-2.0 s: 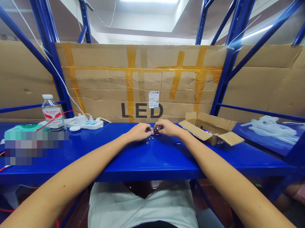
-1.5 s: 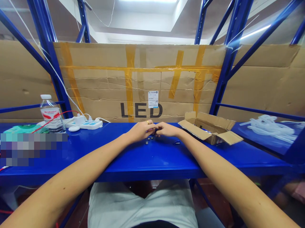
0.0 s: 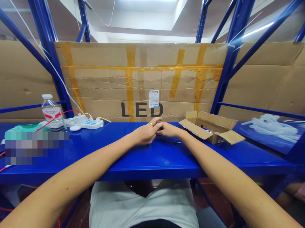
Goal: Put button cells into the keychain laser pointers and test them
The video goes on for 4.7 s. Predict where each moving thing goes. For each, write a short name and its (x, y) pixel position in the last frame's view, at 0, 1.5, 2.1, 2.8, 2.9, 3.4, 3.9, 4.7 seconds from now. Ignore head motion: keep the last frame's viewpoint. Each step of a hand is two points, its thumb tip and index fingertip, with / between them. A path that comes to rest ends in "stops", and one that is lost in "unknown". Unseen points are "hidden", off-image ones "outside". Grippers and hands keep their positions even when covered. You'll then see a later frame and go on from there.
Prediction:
left hand: (153, 132)/(165, 125) (147, 141)/(149, 141) (153, 128)/(156, 128) (151, 138)/(152, 139) (151, 138)/(151, 139) (153, 128)/(153, 128) (150, 132)/(150, 133) (151, 127)/(151, 128)

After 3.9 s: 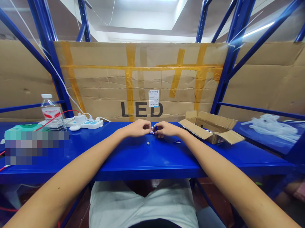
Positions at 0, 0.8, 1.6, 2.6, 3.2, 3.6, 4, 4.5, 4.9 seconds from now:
left hand: (149, 132)/(150, 133) (151, 127)/(151, 127) (148, 127)/(148, 128) (149, 127)/(149, 128) (150, 127)/(149, 128) (151, 127)/(150, 128) (150, 126)/(150, 127) (151, 127)/(151, 128) (151, 128)/(152, 128)
right hand: (156, 133)/(155, 133) (153, 135)/(152, 134) (155, 128)/(151, 126) (155, 127)/(152, 126) (154, 127)/(152, 128) (153, 128)/(153, 127) (154, 126)/(153, 127) (155, 126)/(152, 128) (154, 126)/(155, 130)

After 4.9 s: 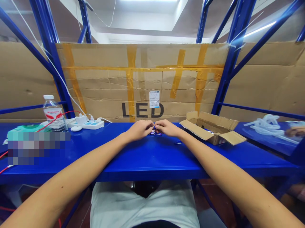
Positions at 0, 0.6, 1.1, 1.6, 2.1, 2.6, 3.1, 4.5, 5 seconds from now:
blue laser pointer: (154, 127) (154, 126) (153, 122) (152, 120) (152, 121) (152, 121) (150, 121) (150, 120) (148, 118)
blue end cap with keychain: (179, 143) (179, 143) (179, 143) (179, 143) (179, 143) (179, 143) (178, 143) (155, 127) (156, 125)
left hand: (152, 128)/(153, 129) (152, 126)/(151, 127) (153, 123)/(150, 122) (152, 122)/(150, 117) (155, 131)/(154, 115) (155, 130)/(153, 117) (154, 128)/(151, 115) (154, 127)/(151, 112) (153, 125)/(149, 111)
right hand: (155, 127)/(156, 131) (156, 126)/(156, 127) (152, 125)/(151, 123) (150, 126)/(151, 124) (151, 125)/(152, 123) (151, 123)/(154, 124) (171, 144)/(181, 145) (153, 126)/(157, 128) (154, 122)/(156, 124)

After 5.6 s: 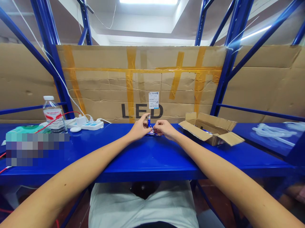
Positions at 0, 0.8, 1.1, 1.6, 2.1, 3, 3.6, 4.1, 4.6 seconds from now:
blue laser pointer: (149, 120) (152, 124) (152, 123) (153, 124) (153, 125) (152, 126) (152, 123) stops
left hand: (152, 129)/(151, 114) (155, 127)/(152, 123) (155, 124)/(152, 123) (153, 124)/(155, 122) (153, 125)/(154, 124) (154, 125)/(156, 125) (150, 123)/(149, 124) (152, 127)/(150, 124) (136, 108)/(146, 115)
right hand: (153, 128)/(158, 127) (155, 123)/(156, 126) (154, 123)/(155, 127) (154, 123)/(156, 125) (153, 123)/(157, 125) (153, 126)/(154, 127) (158, 122)/(159, 123) (152, 128)/(153, 131) (152, 125)/(153, 129)

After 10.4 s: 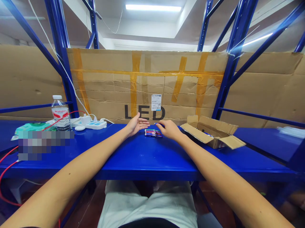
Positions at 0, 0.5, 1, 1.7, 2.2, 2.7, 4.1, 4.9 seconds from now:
blue laser pointer: (158, 124) (158, 124) (159, 123) (153, 127) (154, 126) (154, 126) (151, 130) (151, 130)
left hand: (139, 112)/(147, 120) (139, 112)/(148, 120) (139, 112)/(148, 120) (150, 123)/(151, 122) (151, 128)/(152, 126) (149, 127)/(151, 126) (145, 128)/(149, 129) (137, 129)/(136, 129)
right hand: (156, 124)/(158, 128) (157, 123)/(158, 126) (157, 123)/(157, 127) (155, 128)/(156, 132) (158, 129)/(157, 125) (160, 128)/(160, 128) (157, 130)/(156, 131) (168, 131)/(167, 131)

